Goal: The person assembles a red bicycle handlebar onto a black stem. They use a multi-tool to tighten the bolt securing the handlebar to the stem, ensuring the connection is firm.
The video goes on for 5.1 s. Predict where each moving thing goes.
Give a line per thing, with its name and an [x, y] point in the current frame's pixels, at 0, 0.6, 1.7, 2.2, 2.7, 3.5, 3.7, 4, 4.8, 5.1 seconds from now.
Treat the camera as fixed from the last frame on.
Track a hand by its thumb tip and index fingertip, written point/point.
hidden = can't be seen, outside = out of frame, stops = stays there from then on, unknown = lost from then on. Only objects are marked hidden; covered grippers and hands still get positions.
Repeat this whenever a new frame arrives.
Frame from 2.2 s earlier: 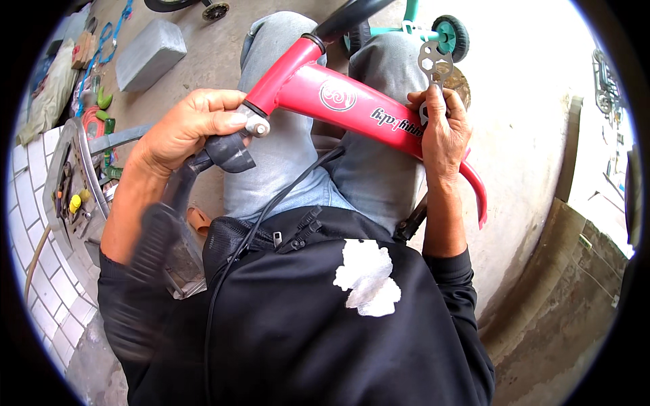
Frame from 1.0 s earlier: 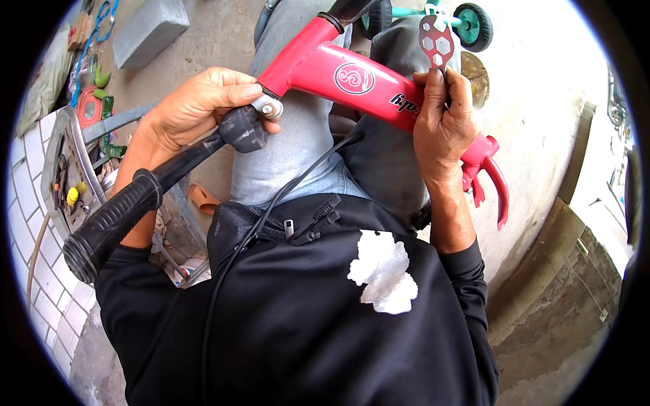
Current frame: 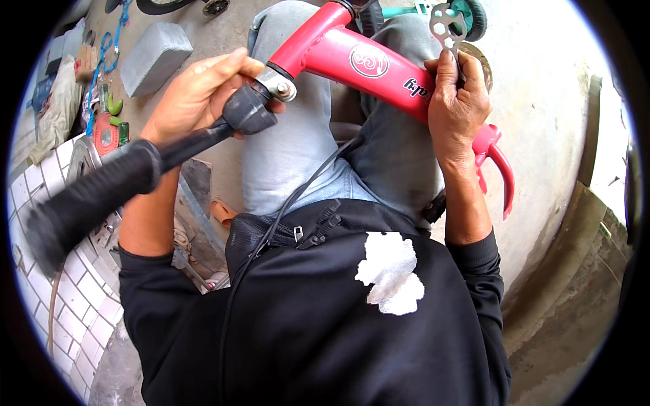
red bicycle frame: [378, 69] [363, 74] [389, 64] [387, 64] [381, 66] [381, 65] [377, 71] [380, 63] [388, 61] [385, 66]
black handlebar: [211, 135] [221, 145] [198, 102] [208, 116] [228, 123] [226, 116] [224, 117] [216, 130] [227, 103] [227, 109]
flat metal multi-tool wrench: [448, 28] [428, 22] [438, 27] [430, 24] [427, 26] [382, 31] [365, 36] [371, 32] [376, 28] [377, 34]
left hand: [234, 48]/[270, 75] [231, 153]/[226, 124] [173, 78]/[222, 83] [177, 85]/[228, 87] [204, 91]/[243, 99] [209, 84]/[236, 97] [209, 87]/[235, 99] [207, 97]/[233, 108] [207, 72]/[239, 82] [205, 76]/[240, 87]
right hand: [442, 53]/[442, 57] [426, 44]/[430, 50] [444, 45]/[436, 49] [435, 43]/[431, 45] [434, 43]/[430, 48] [402, 61]/[409, 47] [367, 87]/[393, 40] [375, 80]/[396, 29] [387, 79]/[405, 37] [384, 82]/[407, 40]

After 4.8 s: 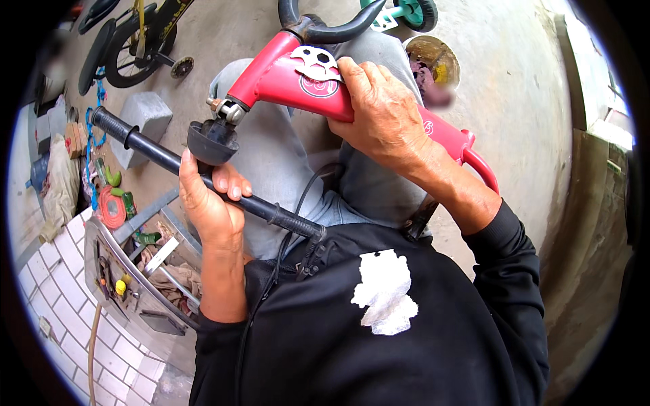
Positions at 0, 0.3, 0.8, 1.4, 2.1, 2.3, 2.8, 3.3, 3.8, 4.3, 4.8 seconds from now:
red bicycle frame: [335, 95] [334, 100] [345, 88] [338, 77] [343, 92] [339, 96] [326, 102] [327, 125] [333, 108] [330, 107] [337, 107]
black handlebar: [205, 177] [207, 182] [199, 166] [200, 156] [213, 165] [212, 164] [206, 172] [207, 177] [203, 175] [202, 180] [207, 176]
flat metal multi-tool wrench: [317, 64] [319, 71] [334, 58] [343, 50] [330, 63] [327, 67] [320, 76] [342, 62] [366, 46] [365, 41] [396, 41]
left hand: [180, 154]/[211, 154] [179, 158]/[212, 159] [177, 142]/[210, 145] [169, 156]/[206, 136] [195, 151]/[212, 143] [194, 149]/[215, 146] [188, 147]/[217, 142] [181, 154]/[212, 141] [178, 158]/[210, 151] [180, 156]/[205, 136] [189, 148]/[212, 156]
right hand: [343, 110]/[345, 64] [340, 114]/[348, 67] [351, 106]/[359, 58] [349, 102]/[360, 53] [349, 111]/[355, 64] [344, 111]/[352, 67] [339, 104]/[350, 71] [367, 83]/[366, 67] [389, 71]/[379, 61] [382, 64]/[374, 61] [406, 67]/[389, 70]

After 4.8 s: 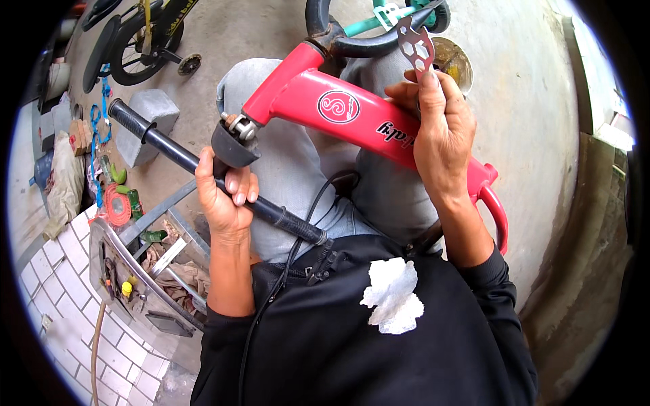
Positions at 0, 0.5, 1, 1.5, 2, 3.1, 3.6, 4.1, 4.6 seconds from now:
red bicycle frame: [355, 114] [347, 109] [352, 111] [362, 109] [361, 111] [411, 119] [414, 109] [407, 109] [413, 108]
black handlebar: [218, 181] [213, 179] [214, 178] [216, 175] [208, 178] [234, 131] [209, 94] [206, 96] [220, 108]
flat metal multi-tool wrench: [416, 48] [389, 39] [407, 39] outside outside [480, 18] [470, 12] [464, 5] [468, 2]
left hand: [200, 152]/[224, 161] [195, 154]/[222, 154] [193, 154]/[222, 141] [198, 150]/[224, 154] [192, 153]/[213, 162] [224, 103]/[187, 101] [306, 113]/[278, 44] [292, 118]/[268, 65] [311, 118]/[254, 67]
right hand: [426, 74]/[408, 76] [406, 68]/[391, 71] [403, 66]/[406, 65] [398, 3]/[406, 0] outside [471, 19]/[471, 31] [462, 15]/[466, 26] [459, 11]/[467, 21] [465, 13]/[469, 20]

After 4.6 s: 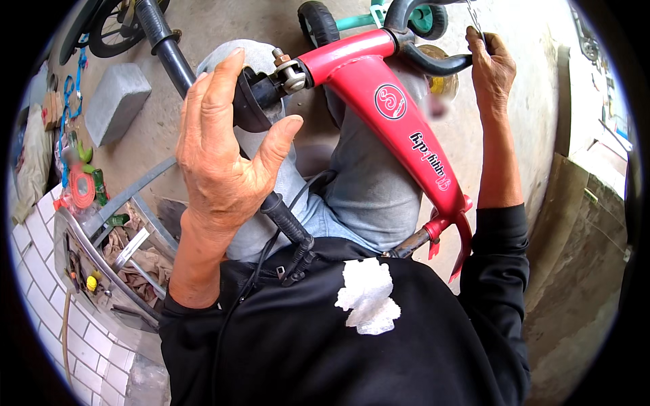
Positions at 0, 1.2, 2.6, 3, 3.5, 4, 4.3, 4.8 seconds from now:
black handlebar: [198, 101] [228, 112] stops
flat metal multi-tool wrench: [474, 20] [368, 32] [341, 48] [333, 48] [332, 46] [347, 44] [344, 51] [344, 45]
left hand: [296, 121]/[242, 58] [236, 93]/[255, 86] [246, 93]/[263, 92] [248, 93]/[264, 92] [248, 93]/[264, 92] [250, 92]/[265, 90] [248, 93]/[263, 93] [248, 94]/[263, 95]
right hand: [469, 31]/[470, 37] [409, 50]/[401, 43] [386, 54]/[392, 29] [375, 52]/[382, 32] [379, 46]/[383, 27] [404, 44]/[406, 29] stops

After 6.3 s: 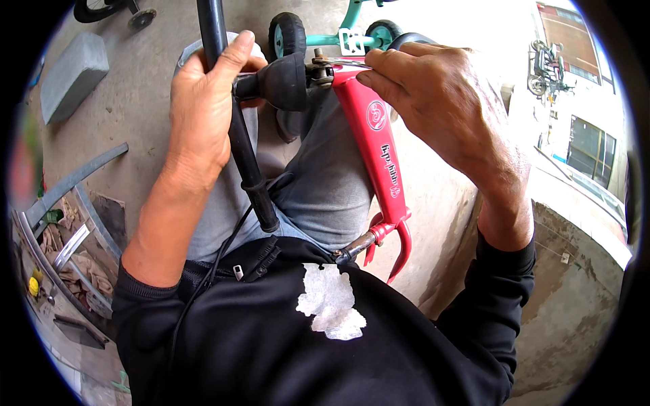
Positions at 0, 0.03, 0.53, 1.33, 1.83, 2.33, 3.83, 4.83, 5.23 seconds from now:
flat metal multi-tool wrench: [343, 63] [344, 63] [341, 64] [342, 76] [343, 79] [345, 77] [357, 49] [353, 83] [341, 86]
left hand: [248, 32]/[253, 54] [251, 29]/[252, 52] [257, 39]/[246, 55] [247, 50]/[235, 62] [251, 50]/[237, 63] [255, 51]/[243, 63] [256, 54]/[242, 68] [257, 54]/[246, 69] [258, 53]/[248, 67]
right hand: [377, 83]/[380, 65] [378, 83]/[381, 65] [372, 76]/[380, 63] [370, 94]/[376, 80] [361, 99]/[375, 75] [364, 91]/[376, 70] [390, 65]/[379, 71] [395, 103]/[383, 80] [389, 118]/[374, 87]

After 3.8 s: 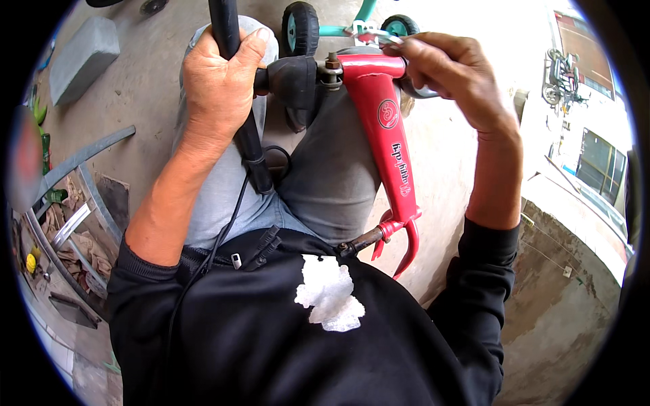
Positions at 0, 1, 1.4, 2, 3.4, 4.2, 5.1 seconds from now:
red bicycle frame: [390, 130] [389, 133] [389, 133] [377, 147] [378, 146] [390, 132] [391, 136]
flat metal multi-tool wrench: [374, 35] [368, 69] [356, 70] [342, 82] [346, 82] [353, 74] [367, 86]
right hand: [408, 51]/[395, 60] [411, 92]/[400, 67] [404, 108]/[390, 73] [384, 132]/[365, 93] [391, 110]/[386, 86] [387, 83]/[384, 64] [402, 116]/[399, 92]

